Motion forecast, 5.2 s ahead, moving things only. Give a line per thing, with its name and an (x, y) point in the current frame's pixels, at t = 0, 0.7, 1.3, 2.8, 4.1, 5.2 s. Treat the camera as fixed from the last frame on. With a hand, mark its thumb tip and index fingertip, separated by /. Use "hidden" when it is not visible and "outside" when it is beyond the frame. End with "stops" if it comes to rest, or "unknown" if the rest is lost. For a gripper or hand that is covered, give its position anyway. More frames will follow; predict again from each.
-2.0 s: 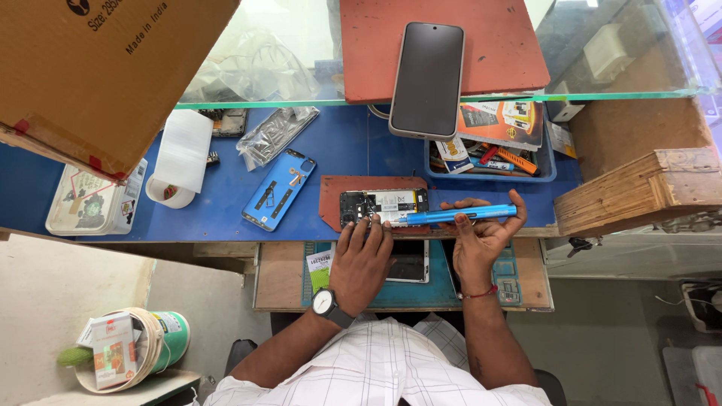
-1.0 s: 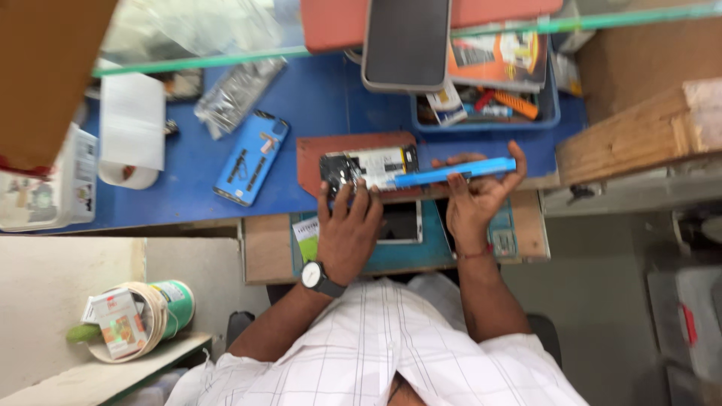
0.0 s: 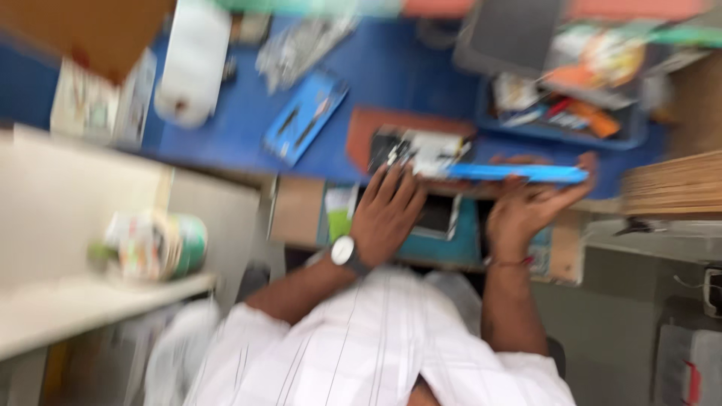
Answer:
blue electric screwdriver: (517, 173) (539, 167) (583, 197) (564, 205) (544, 213) (493, 182)
blue phone back cover: (306, 116) (306, 116) (296, 127) (311, 143) stops
left hand: (419, 211)/(422, 180) (303, 176)/(289, 162) (296, 165)/(286, 154) (394, 193)/(390, 161) (418, 204)/(427, 159) (425, 214)/(455, 175)
right hand: (511, 170)/(584, 159) (538, 168)/(613, 172) (591, 205)/(660, 214) (558, 207)/(660, 236) (538, 214)/(634, 224) (480, 177)/(519, 152)

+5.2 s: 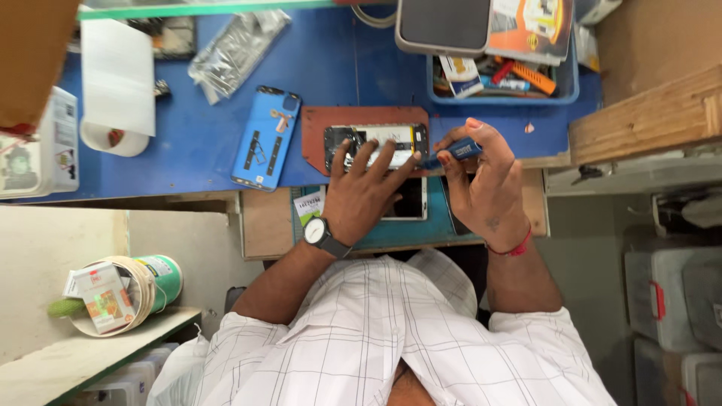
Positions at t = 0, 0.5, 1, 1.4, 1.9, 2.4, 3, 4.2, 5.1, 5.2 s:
blue electric screwdriver: (453, 153) (456, 145) (485, 153) (500, 162) (494, 147) (491, 144) (445, 138) (490, 151) (446, 130) (446, 130)
left hand: (396, 195)/(418, 153) (396, 190)/(417, 159) (406, 190)/(402, 157) (379, 174)/(376, 173) (265, 160)/(262, 155) (318, 172)/(309, 160) (413, 208)/(427, 163) (384, 168)/(377, 166) (264, 160)/(261, 153) (264, 159)/(261, 151)
right hand: (441, 150)/(471, 120) (442, 145)/(474, 118) (468, 153)/(519, 127) (494, 157)/(526, 133) (484, 147)/(549, 132) (479, 142)/(536, 123) (452, 132)/(469, 119) (484, 151)/(547, 132) (430, 129)/(461, 110) (433, 128)/(464, 114)

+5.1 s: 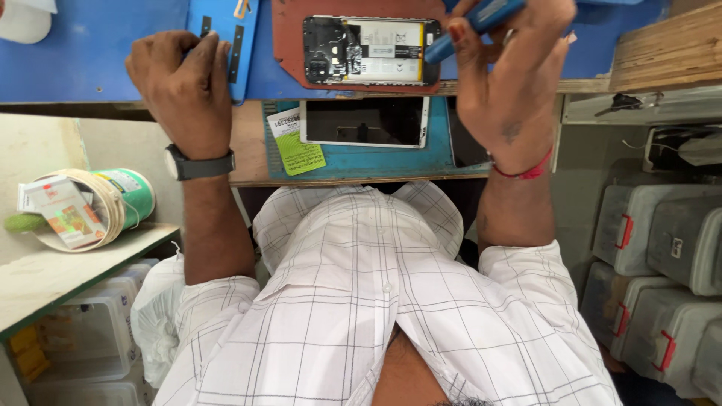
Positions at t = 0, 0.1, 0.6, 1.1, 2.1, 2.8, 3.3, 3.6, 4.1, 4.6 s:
blue electric screwdriver: (476, 23) (475, 23) (455, 38) (530, 40) (508, 30) (480, 9) (475, 18) (531, 18) (548, 43) (532, 31)
left hand: (219, 54)/(215, 44) (220, 53)/(214, 40) (391, 134)/(398, 79) (398, 102)/(391, 75) (224, 63)/(216, 56) (290, 73)/(273, 44) (422, 123)/(435, 76) (418, 113)/(412, 71) (342, 61)/(340, 60) (218, 55)/(214, 57)
right hand: (452, 20)/outside (456, 19)/outside (471, 24)/outside (508, 44)/(552, 12) (488, 28)/outside (462, 7)/outside (461, 4)/outside (512, 17)/outside (531, 43)/(661, 20) (515, 30)/(609, 1)

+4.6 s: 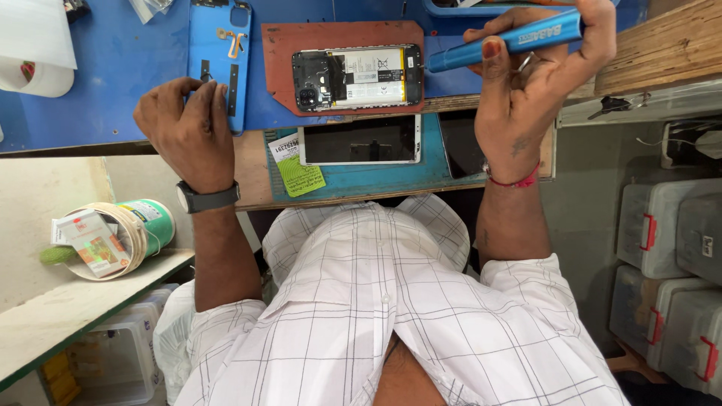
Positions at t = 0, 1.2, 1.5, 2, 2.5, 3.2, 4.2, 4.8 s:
blue electric screwdriver: (503, 43) (457, 32) (497, 26) (497, 53) (484, 30) (449, 4) (441, 19) (474, 68)
left hand: (218, 90)/(214, 91) (395, 147)/(406, 93) (393, 144)/(403, 92) (349, 88)/(340, 88) (218, 96)/(214, 89) (223, 95)/(212, 84) (392, 135)/(404, 78) (367, 91)/(356, 87)
right hand: (487, 43)/(572, 9) (452, 31)/outside (483, 16)/outside (483, 59)/(592, 21) (472, 34)/outside outside (427, 8)/outside (464, 72)/(563, 18)

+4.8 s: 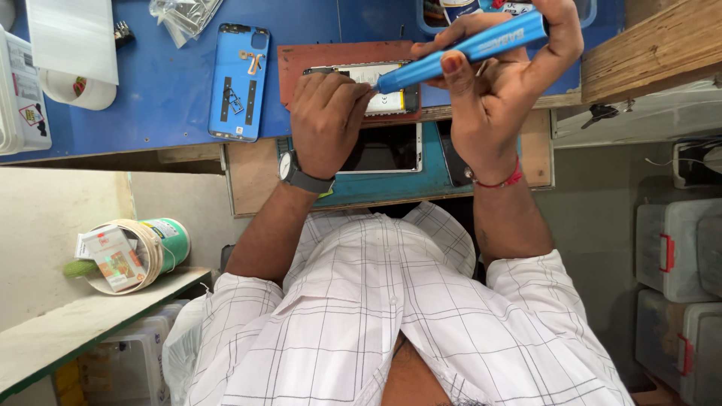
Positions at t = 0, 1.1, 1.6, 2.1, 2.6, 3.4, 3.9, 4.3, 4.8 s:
blue electric screwdriver: (460, 55) (442, 22) (435, 38) (479, 24) (493, 22) (458, 26) (465, 13) (467, 21) (449, 21)
left hand: (372, 94)/(362, 90) (242, 107)/(237, 94) (325, 121)/(311, 83) (400, 126)/(381, 83) (387, 111)/(379, 81) (407, 139)/(411, 84) (401, 137)/(411, 83) stops
right hand: (454, 61)/(531, 6) (437, 8)/outside (452, 21)/(476, 3) (479, 17)/outside (481, 23)/outside (446, 25)/outside (461, 7)/outside (465, 16)/outside (444, 15)/outside

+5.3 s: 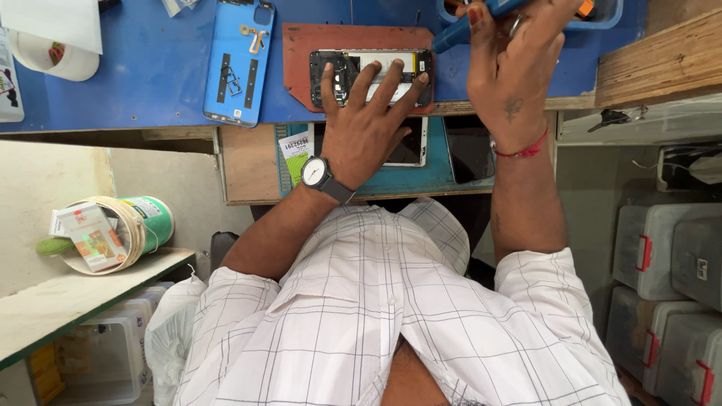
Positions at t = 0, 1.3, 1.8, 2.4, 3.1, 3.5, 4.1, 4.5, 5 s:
blue electric screwdriver: (479, 16) (481, 78) (453, 76) (464, 57) (512, 69) (475, 55) (393, 51) (355, 41) (354, 42)
left hand: (407, 131)/(424, 77) (242, 85)/(237, 78) (384, 120)/(370, 59) (394, 105)/(379, 53) (396, 106)/(382, 87) (282, 86)/(274, 71) (305, 103)/(287, 76) (356, 128)/(346, 90) (359, 128)/(353, 87)
right hand: (478, 9)/outside (464, 79)/(525, 43) (435, 74)/(475, 26) (449, 49)/outside (494, 74)/(600, 32) (465, 57)/(561, 20) (378, 51)/(426, 1) (346, 40)/(369, 7) (347, 38)/(370, 10)

